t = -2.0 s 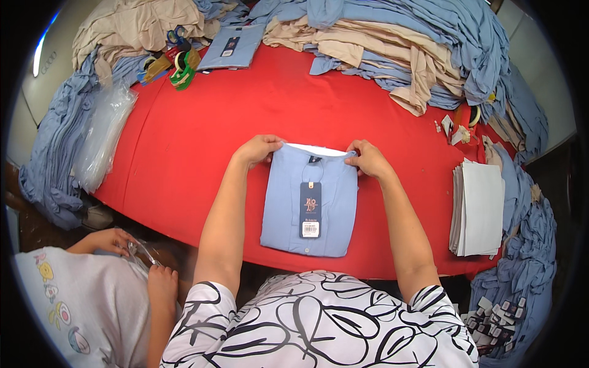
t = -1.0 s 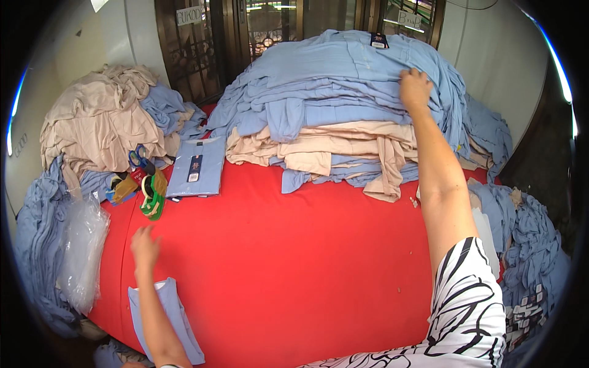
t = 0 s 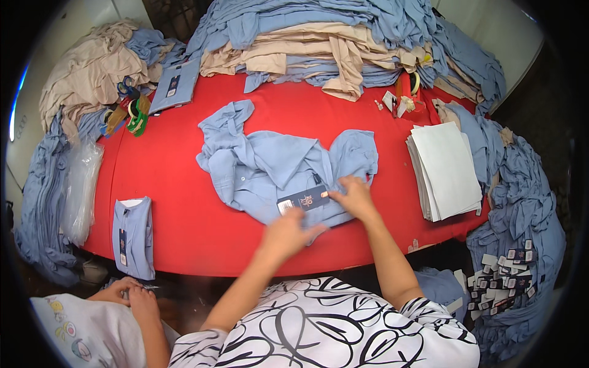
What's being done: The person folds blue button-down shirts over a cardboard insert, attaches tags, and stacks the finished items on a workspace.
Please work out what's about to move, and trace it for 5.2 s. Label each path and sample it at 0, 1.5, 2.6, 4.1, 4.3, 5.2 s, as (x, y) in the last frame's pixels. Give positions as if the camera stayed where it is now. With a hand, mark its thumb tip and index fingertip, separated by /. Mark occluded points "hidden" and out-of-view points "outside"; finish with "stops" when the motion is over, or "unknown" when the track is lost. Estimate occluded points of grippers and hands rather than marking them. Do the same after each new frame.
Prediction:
blue button-down shirt: (285, 173) (259, 77) (274, 205) (265, 163) (271, 173) (272, 189)
right hand: (334, 185)/(338, 181) (509, 61)/(496, 38) (375, 201)/(374, 184) (347, 131)/(357, 119) (351, 123)/(360, 111) (375, 168)/(383, 153)

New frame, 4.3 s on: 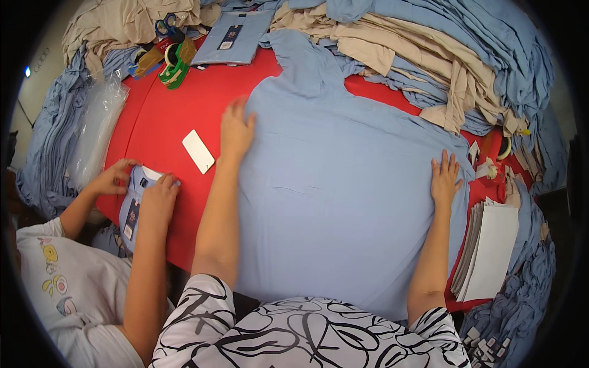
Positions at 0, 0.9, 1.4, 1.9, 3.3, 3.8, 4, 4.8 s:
blue button-down shirt: (336, 198) (336, 229) (371, 241) (352, 226) (318, 217) (318, 217) (318, 217) (309, 218)
cardboard insert sheet: (492, 250) (492, 250) (492, 250) (488, 246) (238, 202) (243, 202) (242, 204) (217, 203)
left hand: (261, 120)/(249, 105) (241, 190)/(232, 174) (217, 246)/(208, 230) (374, 309)/(391, 295) (197, 216)/(194, 208) (274, 189)/(253, 164) (276, 191)/(253, 165) (270, 198)/(242, 170)
right hand: (434, 165)/(446, 155) (436, 226)/(449, 213) (426, 291)/(439, 280) (473, 251)/(490, 241) (280, 150)/(268, 142) (281, 151)/(269, 139) (324, 143)/(320, 131) (293, 121)/(291, 112)

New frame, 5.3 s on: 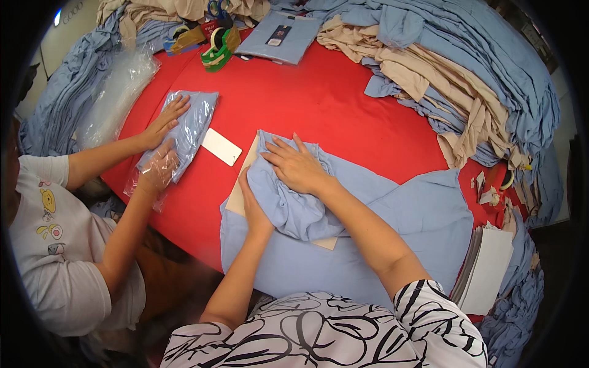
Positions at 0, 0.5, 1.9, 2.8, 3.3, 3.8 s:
blue button-down shirt: (354, 221) (360, 224) (359, 229) (350, 218) (355, 225) (360, 250)
left hand: (277, 190)/(248, 167) (266, 190)/(270, 184) (259, 208)/(263, 182) (264, 212)/(264, 187) (266, 210)/(267, 185) (261, 201)/(262, 194)
right hand: (269, 170)/(264, 154) (315, 235)/(312, 224) (448, 215)/(459, 207) (251, 134)/(266, 131) (278, 154)/(279, 144) (310, 309)/(311, 300)

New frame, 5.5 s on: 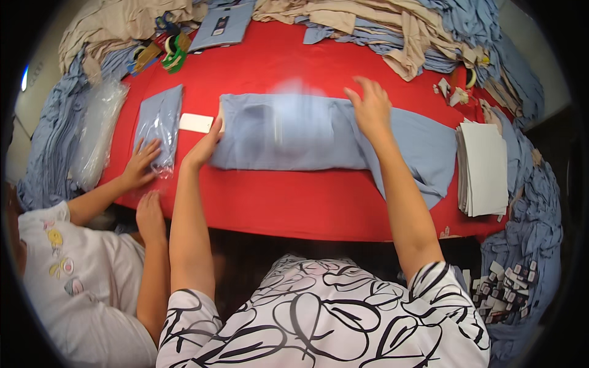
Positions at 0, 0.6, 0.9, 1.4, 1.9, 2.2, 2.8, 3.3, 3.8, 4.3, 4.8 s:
blue button-down shirt: (331, 136) (350, 143) (344, 150) (334, 152) (334, 159) (330, 144) (336, 148) (337, 149) (347, 151) stops
left hand: (226, 122)/(234, 135) (232, 124)/(229, 117) (224, 117)/(221, 111) (232, 128)/(226, 121) (253, 122)/(248, 116) (240, 124)/(237, 119) (234, 132)/(239, 120) (230, 135)/(242, 127) (325, 123)/(328, 107) (415, 169)/(419, 144) (439, 169)/(442, 148)
right hand: (339, 108)/(343, 101) (462, 147)/(462, 148) (445, 135)/(450, 130) (429, 151)/(441, 139) (291, 46)/(299, 41) (338, 98)/(318, 86) (377, 151)/(381, 143) (387, 150)/(386, 135) (454, 159)/(455, 149) (456, 147)/(454, 145) (466, 142)/(461, 143)

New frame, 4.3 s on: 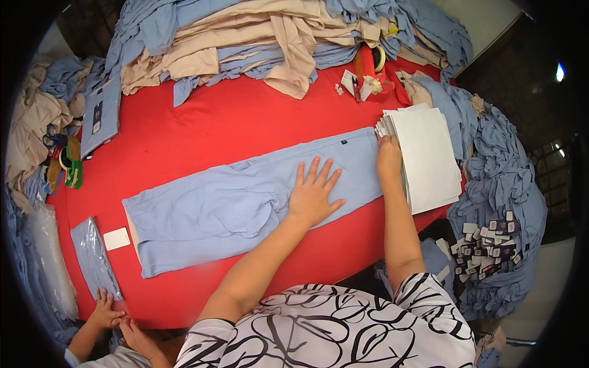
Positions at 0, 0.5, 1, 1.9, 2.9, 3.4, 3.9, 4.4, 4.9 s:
stack of white cardboard sheets: (421, 159) (424, 162) (425, 162) (437, 144) (432, 154) stops
small thread snips: (355, 88) (355, 88) (355, 88) (355, 88) (355, 88) (356, 82) (394, 120) (376, 155) (387, 175)
left hand: (343, 199)/(339, 169) (371, 182)/(369, 156) (372, 182)/(369, 156) (368, 182)/(367, 156) (380, 164)/(378, 143) (381, 151)/(380, 149) (372, 143)/(372, 147) (372, 142)/(369, 148) (378, 143)/(374, 144)
right hand: (385, 144)/(383, 142) (396, 137)/(391, 140) (383, 146)/(380, 143) (409, 160)/(407, 144) (404, 126)/(402, 129) (357, 93)/(358, 89) (388, 128)/(387, 121) (376, 158)/(380, 160) (379, 174)/(385, 175)

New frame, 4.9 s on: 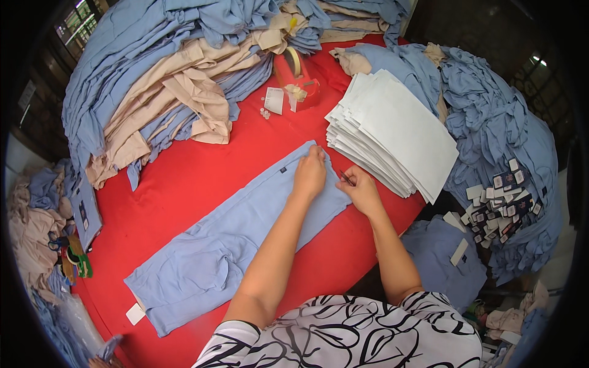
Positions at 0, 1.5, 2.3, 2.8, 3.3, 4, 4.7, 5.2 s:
blue button-down shirt: (239, 241) (246, 239) (242, 241) (244, 242) (220, 256) (209, 256) (197, 276) (188, 269)
small thread snips: (347, 179) (265, 101) stops
left hand: (321, 153)/(318, 154) (313, 154)/(313, 150) (315, 152)/(312, 149) (317, 179)/(312, 164) (256, 232)/(238, 218) (198, 259)/(176, 248) (210, 262)/(201, 244) (150, 297)/(146, 294)
right hand: (335, 184)/(344, 181) (332, 171)/(334, 161) (335, 197)/(347, 197) (340, 192)/(353, 184) (278, 217)/(274, 211) (237, 247)/(230, 221) (220, 249)/(213, 239) (193, 292)/(183, 268)

